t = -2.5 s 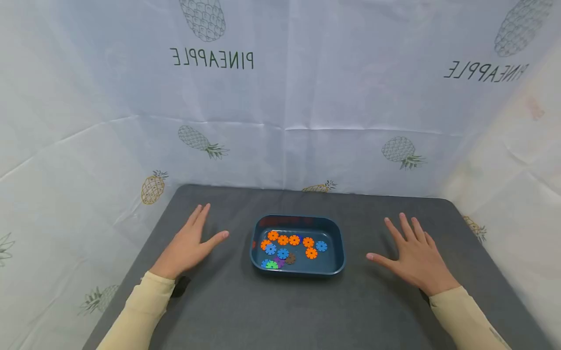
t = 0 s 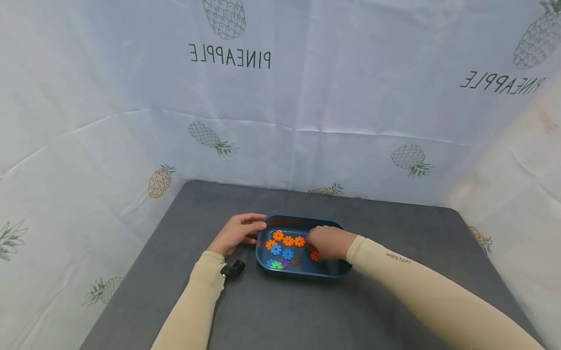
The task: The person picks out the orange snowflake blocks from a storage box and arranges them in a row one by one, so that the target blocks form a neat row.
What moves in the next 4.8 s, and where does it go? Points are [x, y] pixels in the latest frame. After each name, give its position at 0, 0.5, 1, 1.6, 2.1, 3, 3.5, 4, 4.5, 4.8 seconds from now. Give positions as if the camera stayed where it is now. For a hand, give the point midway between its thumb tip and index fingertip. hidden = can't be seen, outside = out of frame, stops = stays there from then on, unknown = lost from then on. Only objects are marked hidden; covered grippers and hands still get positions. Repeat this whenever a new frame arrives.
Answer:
orange snowflake block: [315, 256] [313, 256] [313, 256] [312, 255] [309, 255] [322, 238] [344, 235] [350, 243] stops
dark blue storage box: [303, 247] [303, 248] [303, 248] [303, 249] [303, 248] [299, 248] [291, 246] stops
left hand: [266, 223] [265, 223] [266, 223] [265, 223] [265, 224] [261, 224] [254, 221] stops
right hand: [316, 261] [314, 261] [311, 259] [312, 260] [312, 261] [321, 241] [342, 238] [350, 245] stops

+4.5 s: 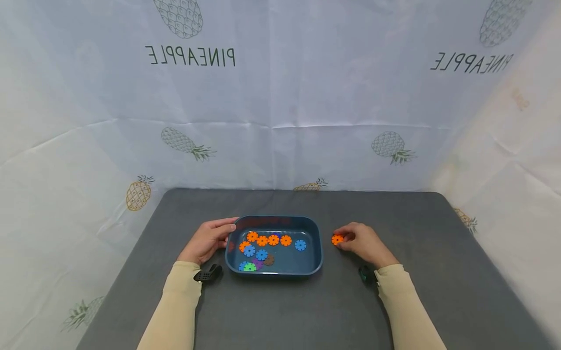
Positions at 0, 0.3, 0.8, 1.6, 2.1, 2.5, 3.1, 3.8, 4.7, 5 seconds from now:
orange snowflake block: [286, 240] [286, 240] [286, 240] [280, 240] [279, 243] [279, 243] [280, 241] [275, 232] [302, 227] [329, 230]
right hand: [338, 242] [338, 243] [341, 239] [279, 243] [281, 246] [282, 247] [283, 249] [274, 240] [302, 229] [328, 232]

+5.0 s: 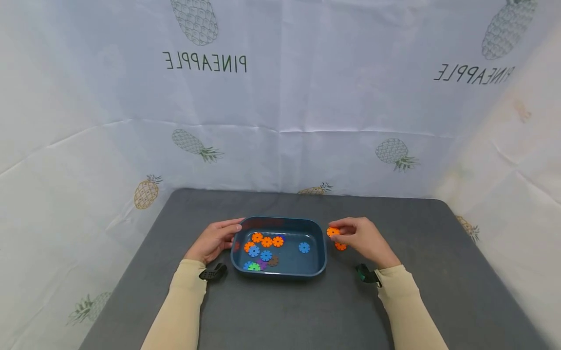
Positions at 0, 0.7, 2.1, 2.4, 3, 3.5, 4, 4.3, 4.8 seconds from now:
orange snowflake block: [333, 231] [354, 241] [350, 244] stops
right hand: [332, 234] [352, 245] [349, 247] [346, 241] [289, 231] [274, 246] [274, 247] [276, 244] [271, 243]

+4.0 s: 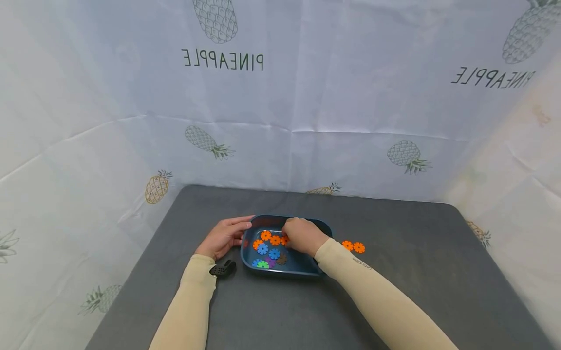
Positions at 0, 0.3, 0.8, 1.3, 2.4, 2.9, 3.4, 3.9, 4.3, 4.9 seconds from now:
orange snowflake block: [286, 240] [287, 237] [283, 238] [300, 232] [370, 239] [372, 244] stops
right hand: [284, 246] [286, 243] [281, 242] [298, 236] [371, 243] [373, 247] [372, 248] [372, 248] [374, 247] [339, 226]

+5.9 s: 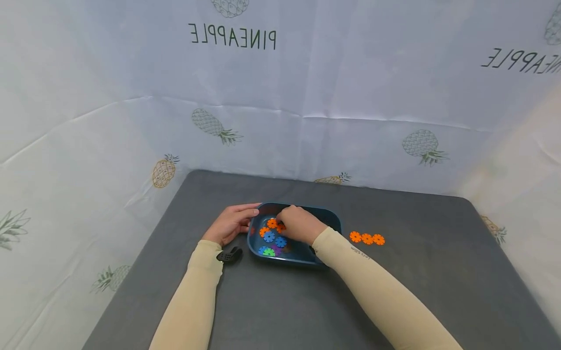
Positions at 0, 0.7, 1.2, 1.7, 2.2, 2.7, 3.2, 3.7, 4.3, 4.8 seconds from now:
orange snowflake block: [280, 227] [280, 228] [281, 229] [282, 228] [282, 222] [282, 222] [309, 216] [358, 221] [390, 232] [394, 236]
right hand: [276, 232] [277, 230] [278, 231] [279, 232] [277, 228] [278, 226] [306, 219] [357, 224] [389, 233] [394, 238]

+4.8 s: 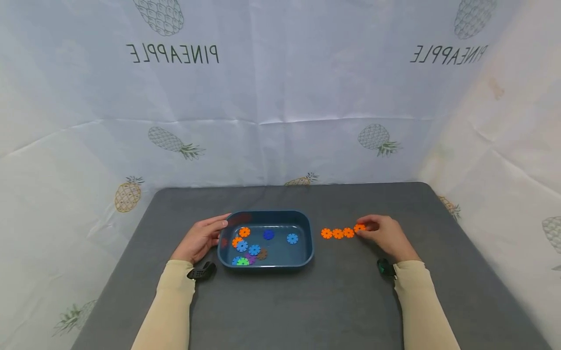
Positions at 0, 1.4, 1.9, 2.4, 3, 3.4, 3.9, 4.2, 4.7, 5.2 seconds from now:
right hand: [359, 230] [359, 232] [360, 231] [363, 228] [335, 215] [268, 217] [237, 233] [234, 238] [236, 239] [239, 240]

